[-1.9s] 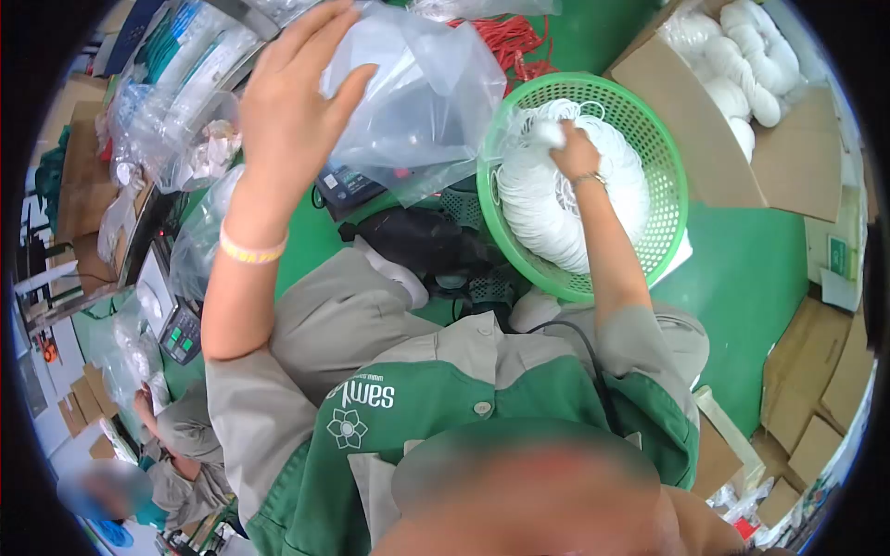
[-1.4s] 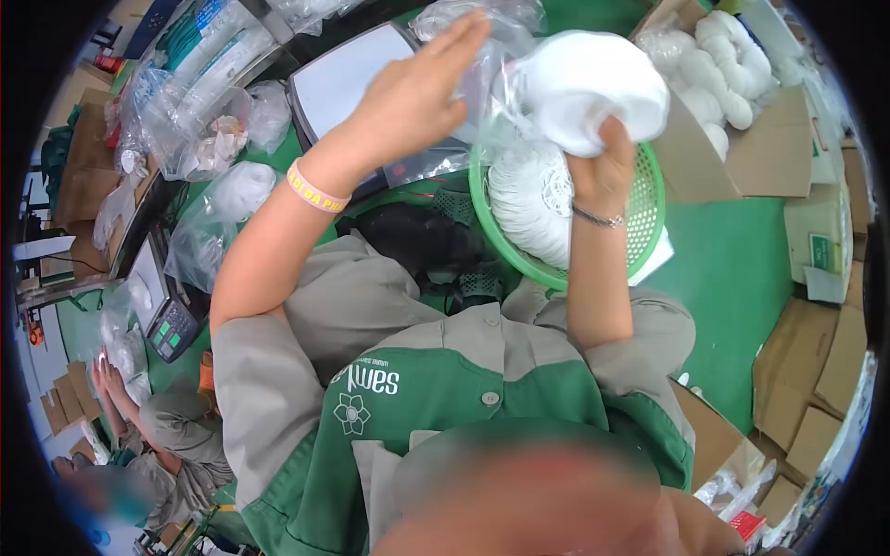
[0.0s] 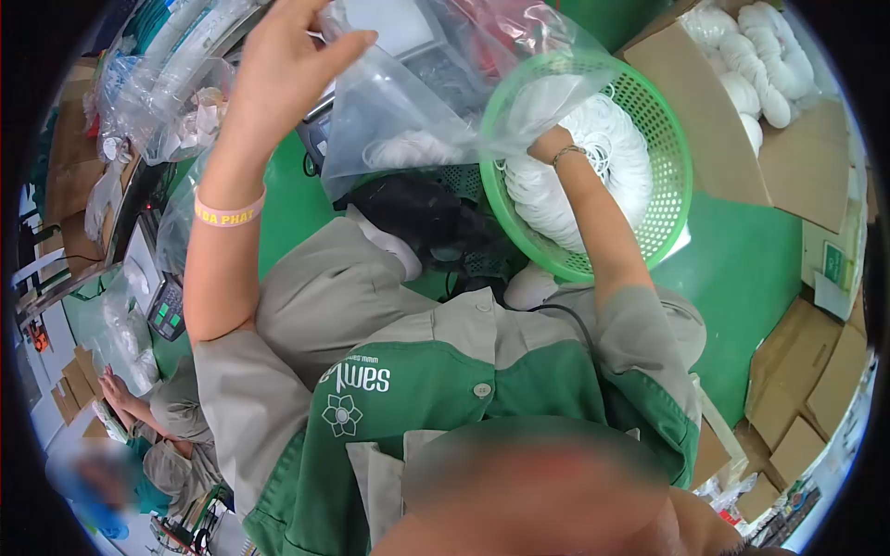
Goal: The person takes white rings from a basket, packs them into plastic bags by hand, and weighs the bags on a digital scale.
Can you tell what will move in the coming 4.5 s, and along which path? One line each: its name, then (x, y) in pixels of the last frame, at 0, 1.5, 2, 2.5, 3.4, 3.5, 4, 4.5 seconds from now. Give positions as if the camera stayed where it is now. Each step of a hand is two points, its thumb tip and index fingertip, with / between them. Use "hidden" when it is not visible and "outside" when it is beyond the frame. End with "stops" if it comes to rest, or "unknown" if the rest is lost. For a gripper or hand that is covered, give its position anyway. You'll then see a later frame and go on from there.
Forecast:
clear plastic bag: (424, 97) hidden (314, 13) (293, 42) (350, 6) (342, 15) (322, 36) (256, 52)

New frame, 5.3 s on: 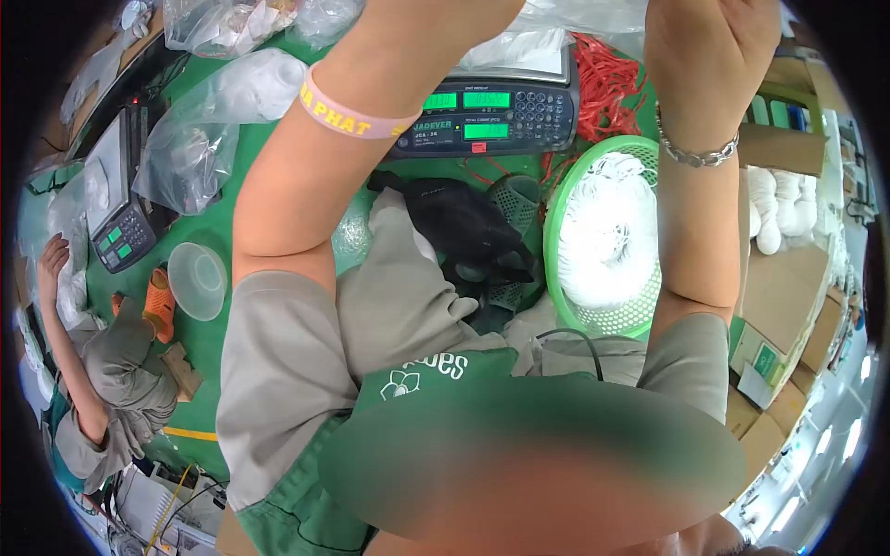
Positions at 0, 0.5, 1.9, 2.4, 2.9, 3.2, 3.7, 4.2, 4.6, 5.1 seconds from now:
clear plastic bag: (542, 31) (542, 31) hidden (496, 69) (496, 69) (504, 40) (503, 25) (553, 78) stops
bunch of white rings: hidden (478, 8) hidden (604, 46) (487, 18) outside (497, 7) (546, 27) (531, 40) (526, 40)

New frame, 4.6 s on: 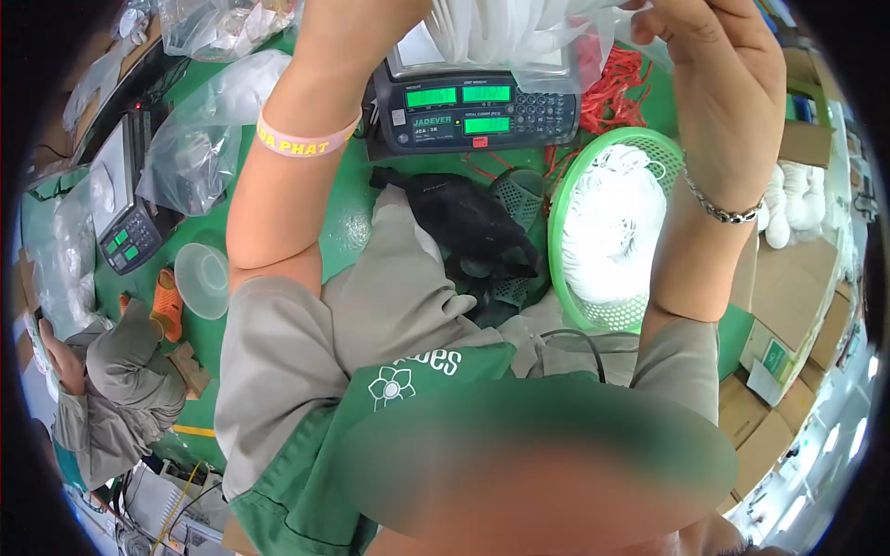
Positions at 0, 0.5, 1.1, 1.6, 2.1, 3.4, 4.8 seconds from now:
clear plastic bag: (556, 63) (556, 63) (509, 45) (506, 19) (568, 66) hidden (254, 162)
bunch of white rings: (508, 28) (504, 28) (465, 2) outside (496, 24) (636, 54) (748, 352)
right hand: outside outside outside outside outside (611, 66)/(639, 28) (745, 358)/(757, 351)

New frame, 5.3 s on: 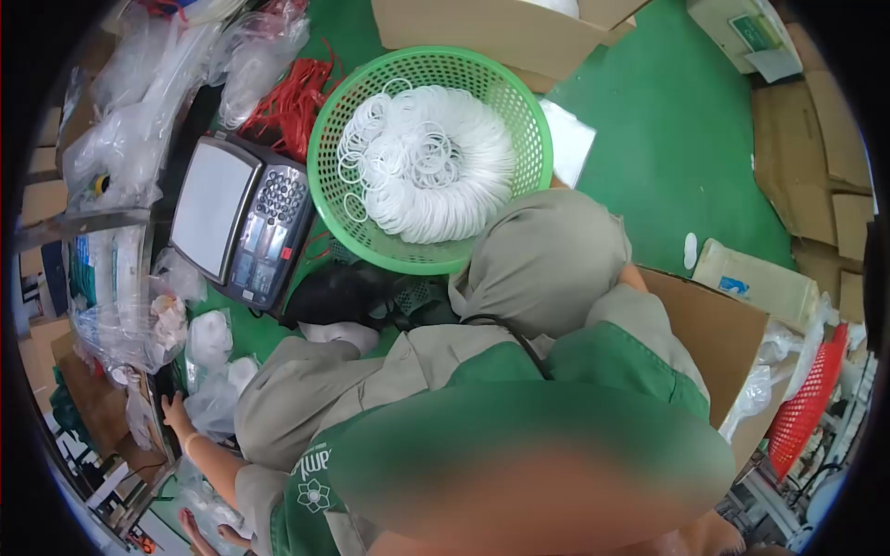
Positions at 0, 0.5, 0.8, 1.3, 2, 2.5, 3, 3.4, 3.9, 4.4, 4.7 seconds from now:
clear plastic bag: (567, 142) (567, 142) (566, 139) (573, 100) (278, 278) (288, 312) (218, 395) (213, 348) (274, 309) (233, 298) (232, 286)
bunch of white rings: hidden hidden hidden (653, 127) (353, 374) (358, 219) (260, 367) (323, 370) (329, 274) (260, 294) (255, 290)
left hand: (175, 389)/(160, 388) (160, 293)/(146, 271) (180, 275)/(168, 245) (290, 162)/(320, 157) (306, 287)/(289, 318) (219, 344)/(222, 333) (201, 340)/(190, 347) (134, 293)/(143, 296) (212, 338)/(221, 316) (182, 291)/(173, 264) (185, 270)/(172, 250)
right hand: (545, 205)/(538, 189) (544, 200)/(546, 181) (561, 179)/(565, 167) (660, 115)/(645, 99) (366, 345)/(330, 355) (329, 218)/(306, 198) (263, 350)/(241, 343) (330, 352)/(293, 344) (315, 264)/(300, 249) (282, 215)/(275, 212) (437, 235)/(379, 226)

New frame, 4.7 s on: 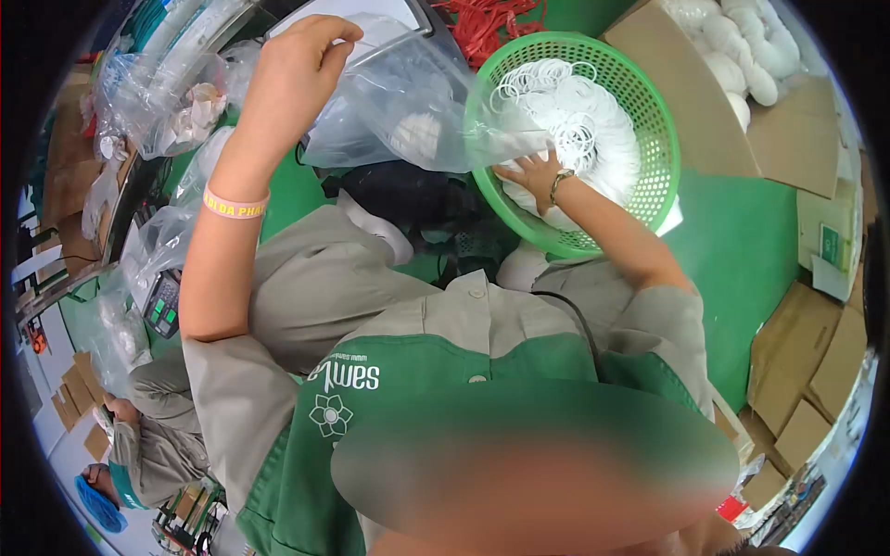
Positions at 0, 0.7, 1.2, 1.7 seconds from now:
clear plastic bag: (403, 111) (401, 103) (396, 146) (387, 96)
bunch of white rings: (417, 136) (402, 143) (397, 157) hidden
bunch of white rings: hidden (556, 109) (467, 61) (383, 128)
left hand: (348, 51)/(357, 19) (376, 92)/outside (414, 106)/outside (349, 88)/(351, 3)
right hand: (543, 210)/(498, 165) (559, 122)/(566, 93) (449, 103)/(473, 47) (538, 52)/(534, 44)

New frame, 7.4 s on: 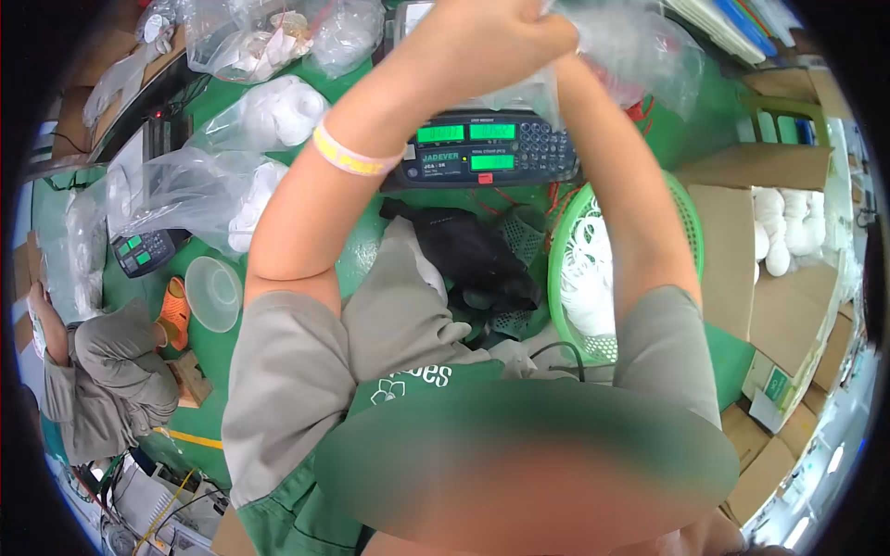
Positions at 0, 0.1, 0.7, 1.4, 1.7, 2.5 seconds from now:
clear plastic bag: (577, 63) (551, 62) (509, 42) (473, 102) (519, 85) (555, 74)
bunch of white rings: hidden hidden hidden (498, 41) (466, 50) (516, 50)
left hand: (561, 22)/outside (551, 15)/outside outside outside outside outside
right hand: outside (537, 6)/(531, 6) outside (550, 47)/outside (702, 13)/outside outside

